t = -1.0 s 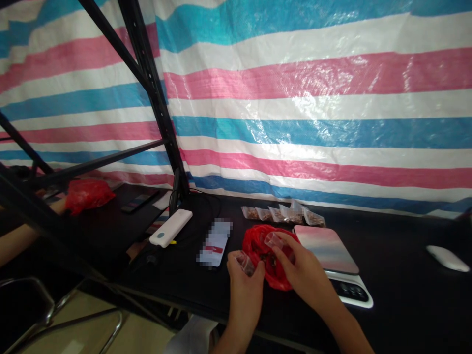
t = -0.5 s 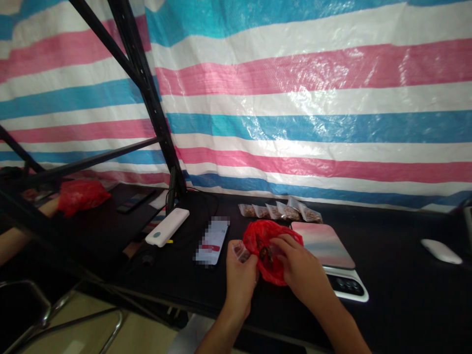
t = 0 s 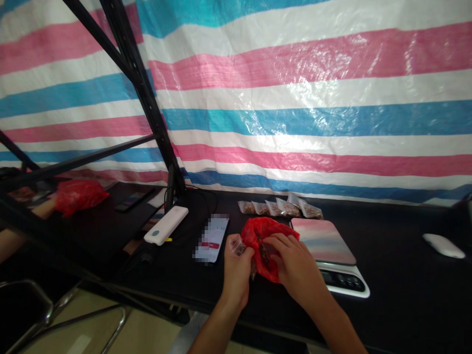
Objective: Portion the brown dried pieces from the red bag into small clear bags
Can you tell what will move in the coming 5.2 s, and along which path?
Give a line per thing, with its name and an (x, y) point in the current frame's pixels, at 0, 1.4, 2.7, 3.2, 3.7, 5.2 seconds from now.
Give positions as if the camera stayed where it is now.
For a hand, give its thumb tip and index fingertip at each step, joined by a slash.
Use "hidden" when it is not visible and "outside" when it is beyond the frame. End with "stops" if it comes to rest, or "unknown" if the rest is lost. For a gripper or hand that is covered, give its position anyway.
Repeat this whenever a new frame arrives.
small clear zip bag: (240, 249) (238, 246) (245, 253) (243, 250) (246, 251) (249, 255)
small clear plastic cup: (269, 252) (269, 247) (268, 248) (267, 244) (268, 237) (266, 247)
left hand: (256, 249)/(244, 243) (253, 252)/(247, 242) (259, 259)/(249, 251) (257, 251)/(248, 246) (254, 245)/(252, 245) (258, 255)/(253, 253)
right hand: (278, 254)/(261, 243) (270, 249)/(262, 237) (277, 252)/(263, 241) (276, 251)/(266, 237) (275, 242)/(268, 230) (276, 250)/(261, 240)

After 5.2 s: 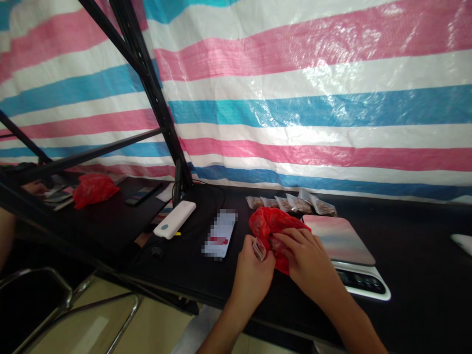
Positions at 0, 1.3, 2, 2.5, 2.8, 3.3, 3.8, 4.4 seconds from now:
small clear zip bag: (259, 251) (255, 248) (254, 246) (255, 245) (258, 243) (261, 247) (254, 243) (257, 241)
small clear plastic cup: (277, 243) (281, 240) (283, 240) (284, 238) (285, 229) (270, 238) (277, 227) hidden
left hand: (269, 251)/(264, 249) (267, 252)/(262, 247) (265, 251)/(259, 247) (267, 250)/(263, 246) (270, 241)/(266, 243) (274, 242)/(271, 242) (263, 237)/(260, 234) (264, 241)/(252, 222)
right hand: (288, 246)/(272, 236) (291, 246)/(278, 234) (288, 246)/(278, 234) (290, 245)/(281, 231) (291, 236)/(284, 223) (289, 249)/(264, 233) (282, 236)/(276, 219) (270, 250)/(263, 250)

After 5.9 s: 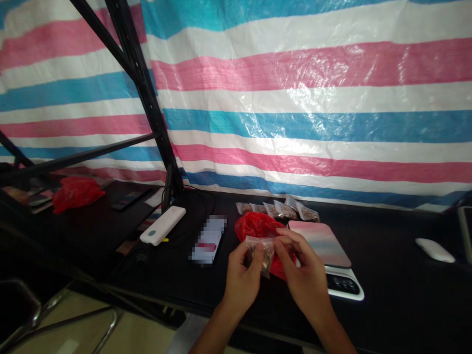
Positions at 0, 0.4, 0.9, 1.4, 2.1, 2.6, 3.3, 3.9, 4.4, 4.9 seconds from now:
small clear zip bag: (260, 254) (270, 256) (278, 258) (282, 258) (276, 257) (282, 257) (317, 245) (322, 245) stops
left hand: (263, 243)/(268, 253) (266, 242)/(268, 247) (272, 245)/(275, 251) (277, 243)/(276, 248) (269, 241)/(268, 251) (277, 243)/(278, 250) (280, 264)/(287, 264) (324, 322)/(340, 331) (326, 336)/(342, 346) (326, 325)/(344, 333)
right hand: (276, 242)/(275, 231) (279, 242)/(283, 230) (284, 243)/(290, 232) (286, 241)/(292, 232) (276, 242)/(284, 228) (287, 245)/(294, 231) (333, 232)/(335, 227) (374, 242)/(369, 236) (371, 247)/(370, 237) (319, 245)/(325, 232)

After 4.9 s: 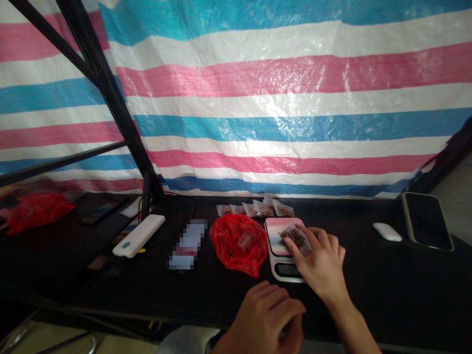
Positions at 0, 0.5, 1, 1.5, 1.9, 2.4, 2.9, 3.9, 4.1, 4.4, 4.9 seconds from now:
small clear zip bag: (295, 238) (283, 229) (252, 260) (235, 252) (239, 246) (240, 253) (247, 253) (258, 246) stops
left hand: (291, 312)/(305, 317) (259, 257)/(265, 258) (247, 257)/(256, 249) (224, 244)/(210, 230) (237, 245)/(238, 258) (237, 247)/(238, 262) (236, 248)/(235, 263) (211, 238)/(222, 256) (214, 241)/(223, 260) (220, 247)/(231, 267) (248, 272)/(255, 256)
right hand: (290, 239)/(295, 226) (287, 241)/(284, 230) (262, 247)/(257, 242) (245, 251)/(246, 233) (230, 256)/(240, 239) (236, 253)/(240, 247) (252, 240)/(256, 243) (254, 247)/(256, 235) (254, 248)/(254, 237) (256, 250)/(255, 238) (254, 246)/(253, 239)

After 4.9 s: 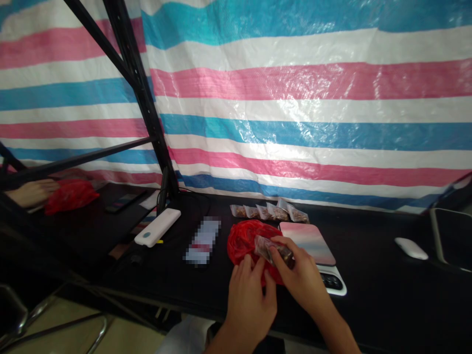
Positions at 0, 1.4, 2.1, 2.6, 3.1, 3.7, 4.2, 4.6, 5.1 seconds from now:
small clear zip bag: (274, 251) (284, 248) (265, 251) (264, 252) (303, 241) stops
digital kitchen scale: (312, 257) (312, 257) (312, 257) (312, 257) (312, 257) (312, 257) (312, 257) (313, 257) (321, 267)
left hand: (264, 273)/(271, 259) (267, 275)/(260, 246) (256, 246)/(266, 236) (255, 246)/(265, 234) (252, 258)/(267, 254) (254, 276)/(267, 282) (266, 283)/(276, 292) (289, 279)/(295, 270) (300, 304)/(315, 292)
right hand: (272, 248)/(270, 241) (287, 246)/(283, 242) (272, 252)/(264, 249) (271, 244)/(270, 244) (318, 231)/(324, 228) (334, 232)/(332, 229) (345, 233)/(332, 233) (345, 241)/(332, 239) (345, 244)/(340, 248)

